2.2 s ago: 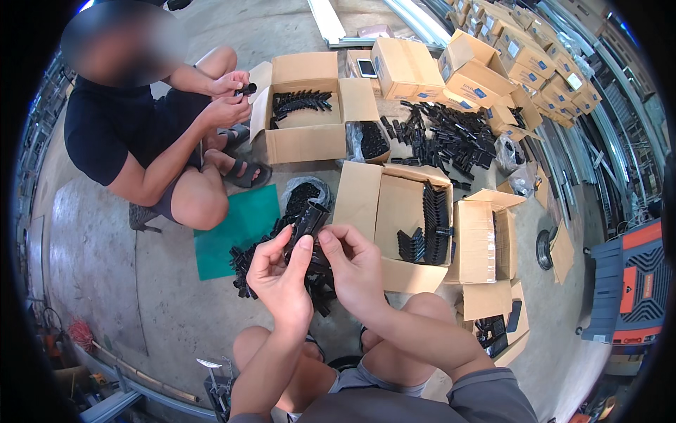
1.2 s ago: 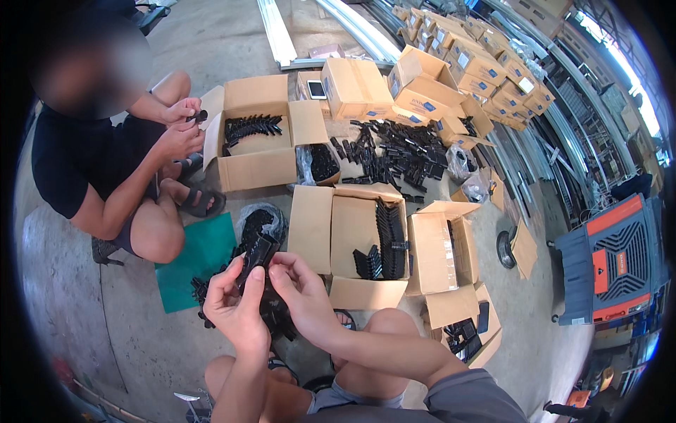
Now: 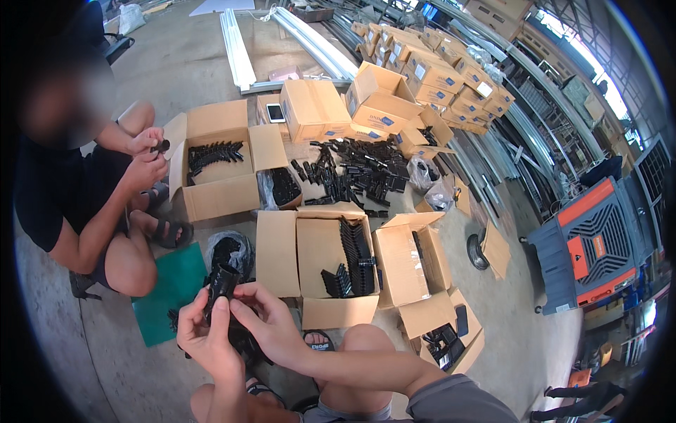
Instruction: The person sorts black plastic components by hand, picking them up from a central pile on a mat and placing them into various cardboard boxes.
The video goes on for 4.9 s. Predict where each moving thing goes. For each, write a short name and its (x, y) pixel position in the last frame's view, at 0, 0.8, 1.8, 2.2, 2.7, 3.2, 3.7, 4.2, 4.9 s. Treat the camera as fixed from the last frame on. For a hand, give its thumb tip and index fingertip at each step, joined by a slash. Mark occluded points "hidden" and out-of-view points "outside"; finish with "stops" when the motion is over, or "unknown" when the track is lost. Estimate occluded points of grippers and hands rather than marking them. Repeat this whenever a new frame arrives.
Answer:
black pipe joint connector: (222, 287) (224, 289) (196, 300) hidden hidden hidden hidden hidden hidden
black angled connector half: hidden hidden hidden hidden (335, 286) (289, 280) (220, 298) (215, 287) (223, 299)
left hand: (219, 303)/(206, 293) (221, 303)/(210, 292) (206, 304)/(195, 292) (184, 297)/(167, 277) (195, 296)/(198, 309) (265, 307)/(244, 273) (239, 301)/(237, 310) (235, 300)/(227, 297) (244, 311)/(233, 308)
right hand: (237, 301)/(230, 294) (237, 300)/(233, 294) (283, 260)/(276, 255) (368, 214)/(359, 217) (325, 270)/(332, 270) (291, 255)/(288, 265) (370, 262)/(366, 249) (376, 268)/(370, 257) (333, 267)/(337, 262)

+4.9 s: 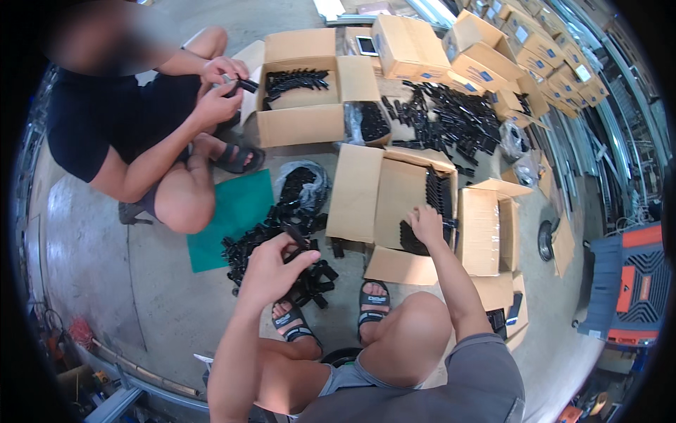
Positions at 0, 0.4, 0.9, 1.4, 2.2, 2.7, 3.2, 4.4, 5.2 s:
black angled connector half: (295, 237) (307, 232) (310, 249) (307, 233) (328, 241) (322, 250) (347, 268) (337, 268) (222, 274)
black angled connector half: (450, 223) (452, 224) (455, 224) (462, 219) (308, 280) (288, 285) (325, 293) (299, 310) (162, 270)
left hand: (317, 254)/(304, 248) (327, 241)/(321, 249) (304, 218)/(322, 251) (326, 239)/(325, 247) (343, 273)/(343, 254) (336, 280)/(332, 262) (340, 293)/(333, 273) (325, 274)/(299, 228) (218, 277)/(206, 251)
right hand: (413, 216)/(419, 212) (444, 227)/(441, 211) (456, 236)/(457, 222) (463, 228)/(465, 215) (355, 258)/(344, 233) (346, 265)/(335, 239) (348, 280)/(346, 249) (358, 265)/(353, 242) (322, 196)/(329, 194)

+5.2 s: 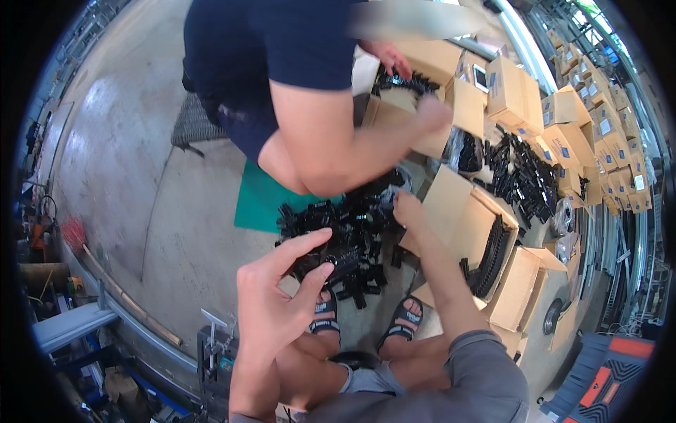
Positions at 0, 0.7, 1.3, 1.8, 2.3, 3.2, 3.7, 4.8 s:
black angled connector half: (336, 269) (361, 268) (369, 251) (371, 239) (380, 251) (374, 267) (370, 249) (448, 298)
black angled connector half: (338, 271) (362, 270) (371, 253) (372, 241) (381, 254) (375, 269) (373, 252) (451, 300)
small plastic-lined box of black fasteners: (466, 152) (466, 152) (466, 152) (457, 151) (450, 156) (426, 185) (429, 189) (453, 214)
left hand: (326, 270)/(323, 237) (357, 284)/(361, 255) (358, 266)/(363, 237) (357, 260)/(359, 232) (370, 273)/(373, 246) (369, 276)/(372, 248) (361, 234)/(354, 202) (431, 286)/(424, 240)
right hand: (390, 202)/(396, 202) (435, 218)/(436, 217) (447, 165)/(459, 153) (444, 181)/(447, 175) (426, 178)/(427, 177) (413, 195)/(417, 192) (434, 186)/(433, 184) (455, 301)/(474, 306)

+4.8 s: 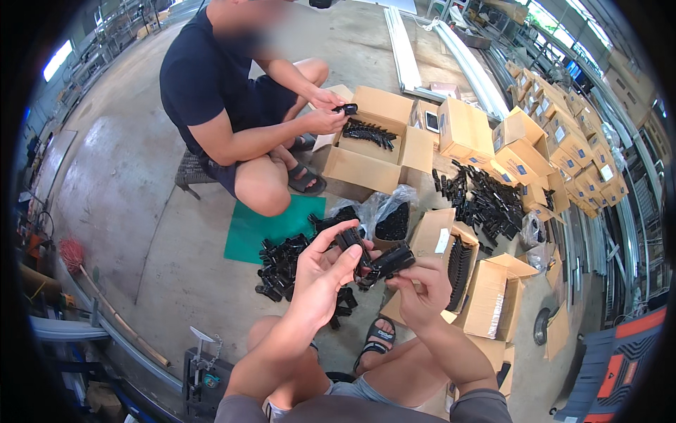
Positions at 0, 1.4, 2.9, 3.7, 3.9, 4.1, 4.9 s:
black angled connector half: (378, 264) (390, 270) (347, 249) (336, 266) (325, 266) (296, 256) (292, 256)
black angled connector half: (381, 265) (393, 270) (350, 249) (338, 266) (326, 265) (298, 254) (294, 256)
left hand: (357, 246)/(354, 221) (377, 262)/(370, 227) (350, 261)/(344, 240) (340, 280)/(334, 256) (325, 281)/(315, 258) (301, 269)/(289, 249) (301, 271)/(294, 251)
right hand: (391, 274)/(402, 270) (399, 279)/(440, 246) (361, 272)/(365, 252) (362, 279)/(365, 254) (377, 254)/(375, 249) (363, 249)/(363, 249) (340, 225)/(341, 225)

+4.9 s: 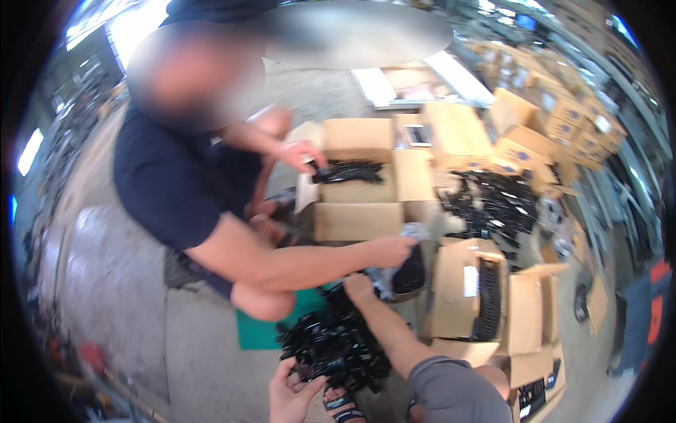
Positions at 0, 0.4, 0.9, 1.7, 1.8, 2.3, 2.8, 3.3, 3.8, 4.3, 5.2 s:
black angled connector half: (309, 368) (329, 366) (388, 362) (398, 365) (398, 364) (401, 365) (402, 365) (402, 367) (400, 366) (398, 370) (372, 369)
black angled connector half: (312, 367) (331, 365) (391, 361) (400, 363) (400, 362) (403, 363) (403, 363) (404, 365) (402, 364) (399, 368) (375, 369)
left hand: (325, 381)/(310, 360) (335, 381)/(320, 358) (395, 384)/(378, 353) (405, 386)/(396, 361) (405, 385)/(396, 360) (406, 385)/(397, 362) (405, 385)/(397, 362) (406, 387)/(397, 363) (405, 387)/(395, 361) (402, 389)/(393, 365) (377, 386)/(368, 360)
right hand: (348, 282)/(349, 280) (346, 294)/(346, 289) (431, 358)/(428, 348) (418, 373)/(420, 366) (418, 373)/(420, 366) (419, 370)/(424, 363) (419, 371)/(423, 364) (416, 374)/(422, 365) (413, 376)/(422, 364) (414, 378)/(421, 372) (387, 382)/(396, 369)

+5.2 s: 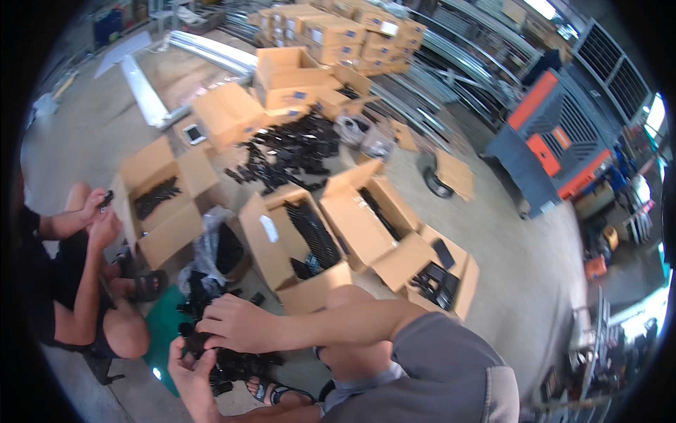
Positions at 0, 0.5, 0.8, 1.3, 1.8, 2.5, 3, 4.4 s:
black angled connector half: (196, 341) (203, 335) (208, 332) (207, 333) (213, 334) (217, 325) (209, 327) (153, 328)
black angled connector half: (199, 339) (205, 333) (209, 330) (208, 331) (213, 332) (216, 322) (209, 325) (152, 326)
left hand: (215, 354)/(194, 336) (223, 348)/(204, 332) (226, 347)/(208, 330) (225, 348)/(206, 330) (225, 349)/(207, 330) (227, 340)/(209, 319) (215, 338)/(199, 321) (164, 331)/(139, 330)
right hand: (213, 346)/(213, 332) (220, 338)/(217, 324) (225, 334)/(220, 324) (229, 341)/(219, 325) (232, 336)/(222, 318) (223, 326)/(210, 302) (219, 327)/(210, 301) (239, 260)/(240, 256)

